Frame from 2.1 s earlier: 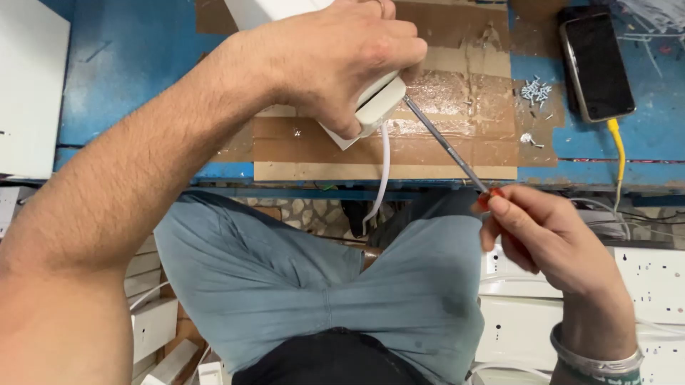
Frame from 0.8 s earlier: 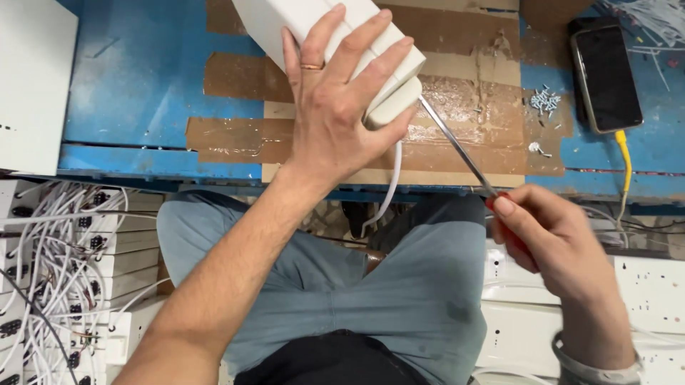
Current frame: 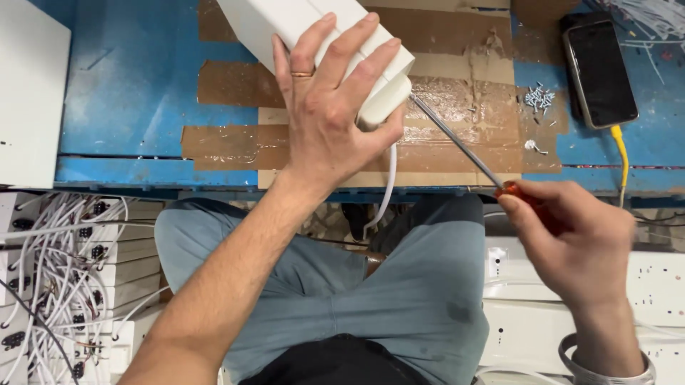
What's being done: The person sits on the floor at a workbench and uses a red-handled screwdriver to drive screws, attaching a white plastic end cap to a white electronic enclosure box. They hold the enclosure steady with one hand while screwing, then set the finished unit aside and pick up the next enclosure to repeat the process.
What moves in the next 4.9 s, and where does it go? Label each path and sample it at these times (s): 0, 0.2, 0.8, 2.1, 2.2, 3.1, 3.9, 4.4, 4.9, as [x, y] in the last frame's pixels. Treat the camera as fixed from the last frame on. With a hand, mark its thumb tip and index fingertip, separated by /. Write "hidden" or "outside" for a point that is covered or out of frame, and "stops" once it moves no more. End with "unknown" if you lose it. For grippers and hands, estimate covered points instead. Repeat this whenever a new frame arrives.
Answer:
red-handled screwdriver: [490, 176] [484, 173] [486, 173] [483, 168] [482, 171] [489, 178] [486, 166] [493, 160] [549, 171]
white enclosure box with end cap and cord: [316, 48] [317, 49] [316, 44] [316, 41] [314, 39] [308, 49] [295, 43] [292, 38] [305, 49]
left hand: [397, 107]/[395, 51] [395, 105]/[393, 47] [398, 108]/[393, 51] [399, 100]/[392, 44] [398, 103]/[391, 47] [365, 113]/[378, 106] [355, 106]/[366, 98] [354, 106]/[369, 99] [367, 136]/[381, 129]
right hand: [507, 200]/[516, 190] [504, 215]/[516, 189] [502, 200]/[512, 186] [513, 190]/[500, 198] [510, 195]/[497, 196] [501, 208]/[515, 186] [506, 194]/[518, 173] [512, 185]/[520, 169] [561, 202]/[567, 192]

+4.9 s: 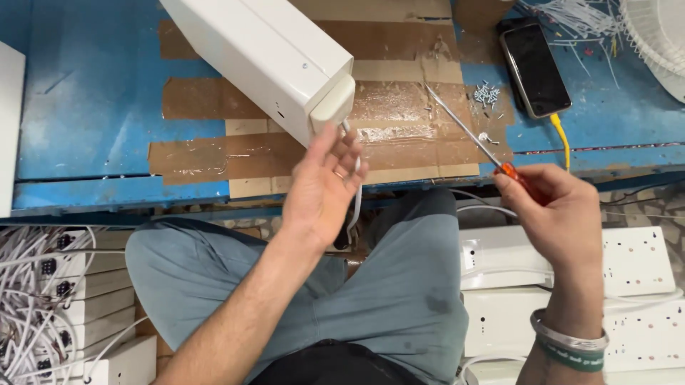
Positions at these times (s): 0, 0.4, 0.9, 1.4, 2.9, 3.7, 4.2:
red-handled screwdriver: [488, 154] [481, 171] [444, 188] [435, 192] [409, 185] [419, 188] [418, 186]
white enclosure box with end cap and cord: [265, 56] [265, 56] [265, 56] [265, 56] [256, 69] [247, 69] [244, 73]
left hand: [327, 134]/[340, 130] [347, 159]/[359, 157] [353, 125]/[364, 118] [342, 130]/[353, 128] [311, 101]/[323, 94] [305, 97]/[315, 82] [300, 99]/[315, 83]
right hand: [502, 178]/[506, 171] [490, 190]/[499, 183] [470, 221]/[472, 206] [455, 223]/[463, 202] [410, 202]/[423, 178] [427, 193]/[425, 190] [424, 191]/[424, 188]

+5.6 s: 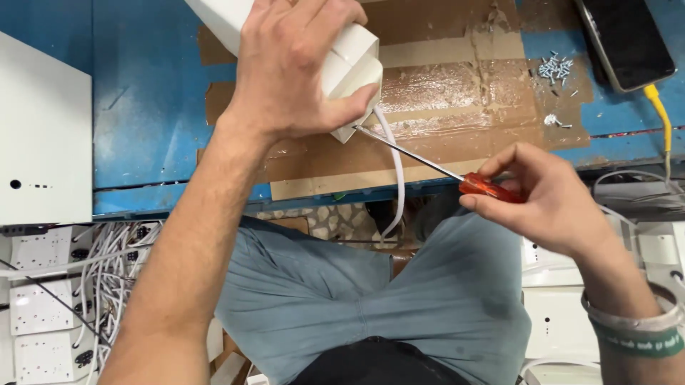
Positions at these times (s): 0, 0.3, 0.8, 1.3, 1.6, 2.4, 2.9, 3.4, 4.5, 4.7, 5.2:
red-handled screwdriver: [449, 174] [436, 181] [429, 181] [427, 189] [427, 189] [429, 189] [425, 185] [425, 180] [426, 196] [422, 186] [425, 193]
white enclosure box with end cap and cord: [291, 43] [279, 43] [247, 32] [258, 43] [265, 48] [268, 51] [261, 46] [262, 49] [261, 52] [261, 49] [262, 44]
left hand: [356, 82]/[346, 37] [344, 67]/[338, 28] [335, 62]/[329, 22] [329, 69]/[330, 29] [331, 69]/[326, 35] [337, 68]/[328, 35] [330, 63]/[324, 34] [323, 61]/[319, 32] [336, 82]/[317, 37] stops
right hand: [472, 200]/[484, 181] [470, 190]/[464, 201] [455, 211]/[456, 200] [457, 196]/[443, 209] [443, 211]/[450, 195] [456, 195]/[448, 206] [436, 207]/[449, 188] [439, 204]/[453, 182] [447, 213]/[447, 207] [437, 208]/[447, 186] [444, 200]/[437, 213]

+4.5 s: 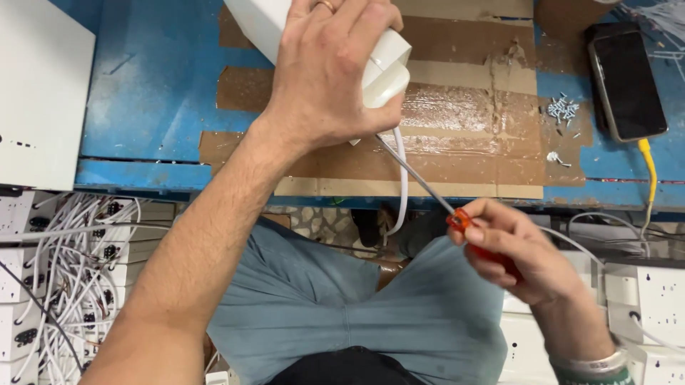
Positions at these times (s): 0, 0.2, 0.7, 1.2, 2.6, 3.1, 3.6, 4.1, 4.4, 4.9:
red-handled screwdriver: [447, 209] [448, 198] [449, 206] [444, 205] [491, 177] [494, 161] [494, 159] [491, 171] [500, 167] [494, 154]
white enclosure box with end cap and cord: [319, 43] [319, 40] [323, 36] [318, 38] [301, 38] [304, 41] [306, 37] [312, 37] [320, 30] [307, 31]
right hand: [467, 228]/[467, 222] [461, 222]/[473, 202] [469, 216]/[457, 227] [466, 222]/[457, 220] [504, 214]/[517, 191] [517, 188]/[516, 172] [510, 181]/[524, 166] [500, 196]/[519, 188] [514, 196]/[537, 179] [518, 171]/[513, 181]

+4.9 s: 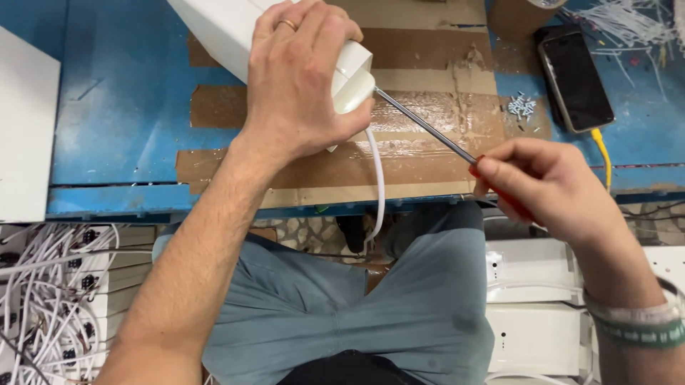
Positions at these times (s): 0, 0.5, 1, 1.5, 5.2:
red-handled screwdriver: [462, 154] [465, 153] [456, 187] [414, 201] [414, 186]
white enclosure box with end cap and cord: [276, 48] [274, 50] [270, 55] [278, 63] hidden
right hand: [485, 169]/[482, 178] [475, 177]/[497, 166] [472, 216]/[478, 187] [428, 225]/[437, 200] [430, 206]/[441, 192]

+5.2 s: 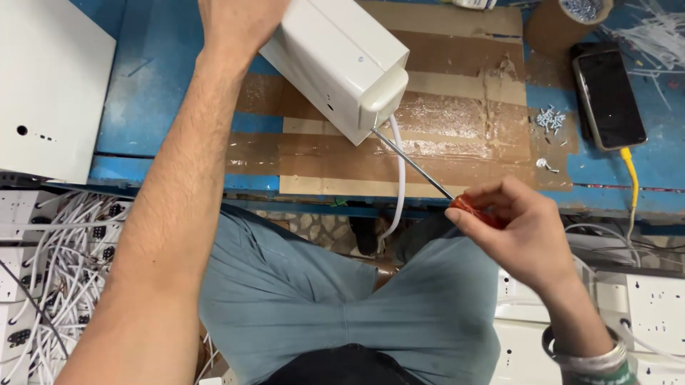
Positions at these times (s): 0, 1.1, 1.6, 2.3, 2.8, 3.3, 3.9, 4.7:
red-handled screwdriver: [444, 192] [461, 142] stops
white enclosure box with end cap and cord: hidden hidden [324, 49] [325, 47] [315, 26] [309, 32] [309, 32] [260, 79]
right hand: [457, 214]/[469, 202] [386, 98]/[372, 121] [389, 86]/[377, 114] [411, 95]/[389, 132] [341, 90]/[409, 30] [362, 102]/[408, 79] [399, 94]/[403, 81] [337, 121]/[354, 66]

